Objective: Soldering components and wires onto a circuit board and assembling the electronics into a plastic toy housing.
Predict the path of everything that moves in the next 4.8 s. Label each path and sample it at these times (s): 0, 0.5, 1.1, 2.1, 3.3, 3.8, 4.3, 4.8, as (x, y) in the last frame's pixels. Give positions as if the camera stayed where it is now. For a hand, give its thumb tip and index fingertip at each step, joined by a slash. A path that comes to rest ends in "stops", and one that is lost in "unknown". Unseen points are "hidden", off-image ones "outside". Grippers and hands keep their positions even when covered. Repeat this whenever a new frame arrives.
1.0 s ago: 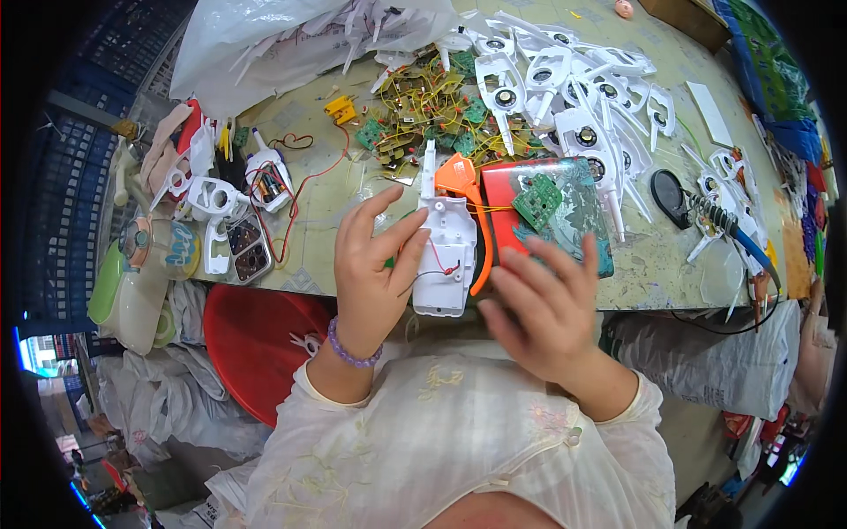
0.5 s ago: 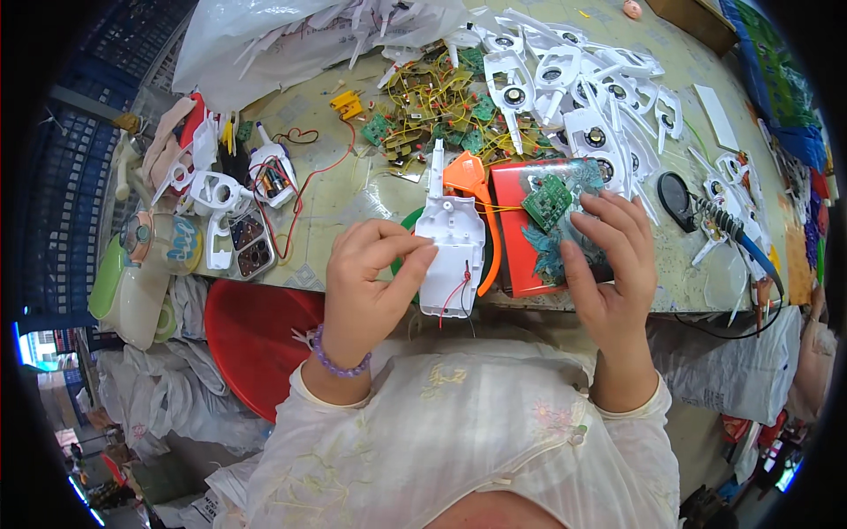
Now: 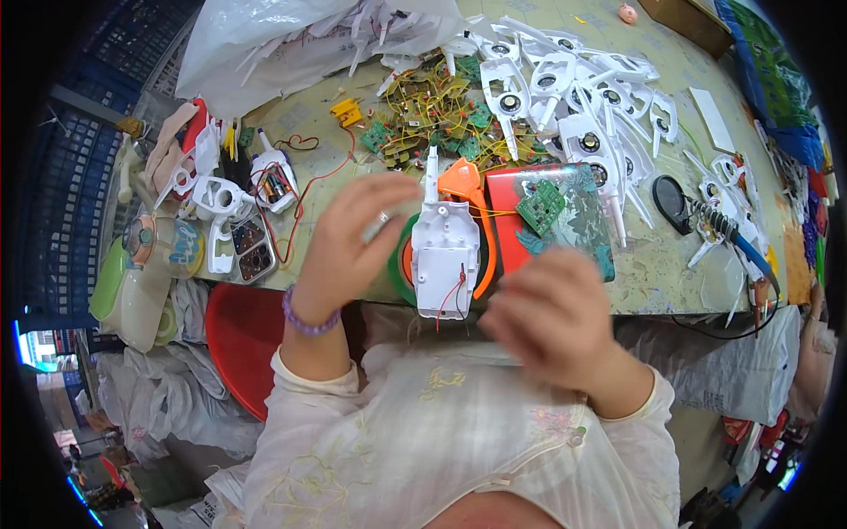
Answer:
white plastic toy housing with antenna and wires: (445, 254) (470, 268) (614, 194) (591, 204) (437, 236) (447, 232) (449, 208) (454, 204)
orange tape dispenser with green tape: (479, 245) (479, 245) (436, 246) (462, 243) (411, 283) hidden hidden hidden
green circuit board with yellow wires: (541, 206) (541, 206) (541, 206) (541, 206) (556, 218) (560, 224) (558, 224) (523, 230)
left hand: (402, 220)/(418, 194) (417, 194)/(432, 166) (447, 198)/(452, 167) (451, 227)/(425, 214) (425, 235)/(379, 169) (457, 268)/(463, 246) (493, 272)/(493, 260) (491, 265)/(499, 255)
right hand: (497, 318)/(506, 300) (509, 331)/(501, 317) (658, 220)/(655, 201) (644, 220)/(642, 201) (546, 241)/(540, 216) (535, 281)/(536, 264) (565, 241)/(579, 214) (533, 241)/(543, 208)

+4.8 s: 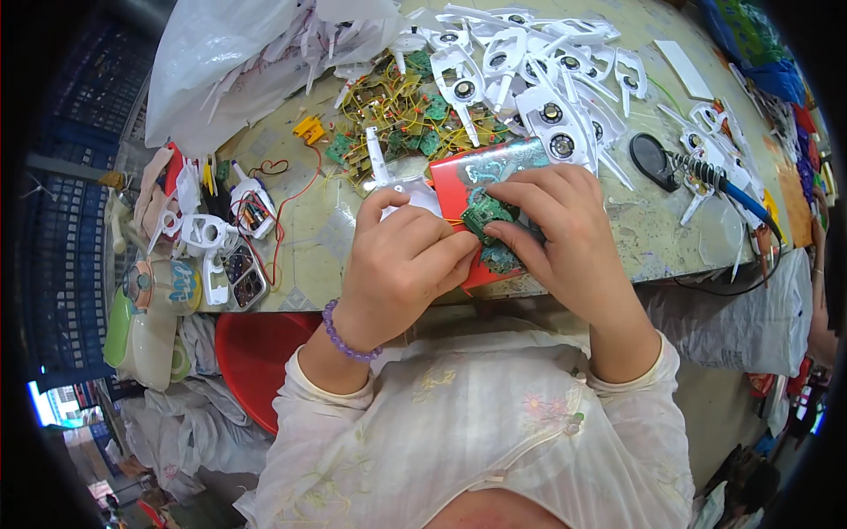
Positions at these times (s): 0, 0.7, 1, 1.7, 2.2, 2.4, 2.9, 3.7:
blue and black soldering iron: (725, 186) (725, 186) (725, 186) (750, 201) (640, 332) (617, 322) (601, 311) (591, 316)
right hand: (500, 226)/(503, 190) (502, 228)/(490, 188) (569, 212)/(578, 177) (767, 211)/(766, 205) (685, 397)/(688, 359) (665, 387)/(668, 354) (641, 377)/(646, 342) (621, 376)/(631, 351)

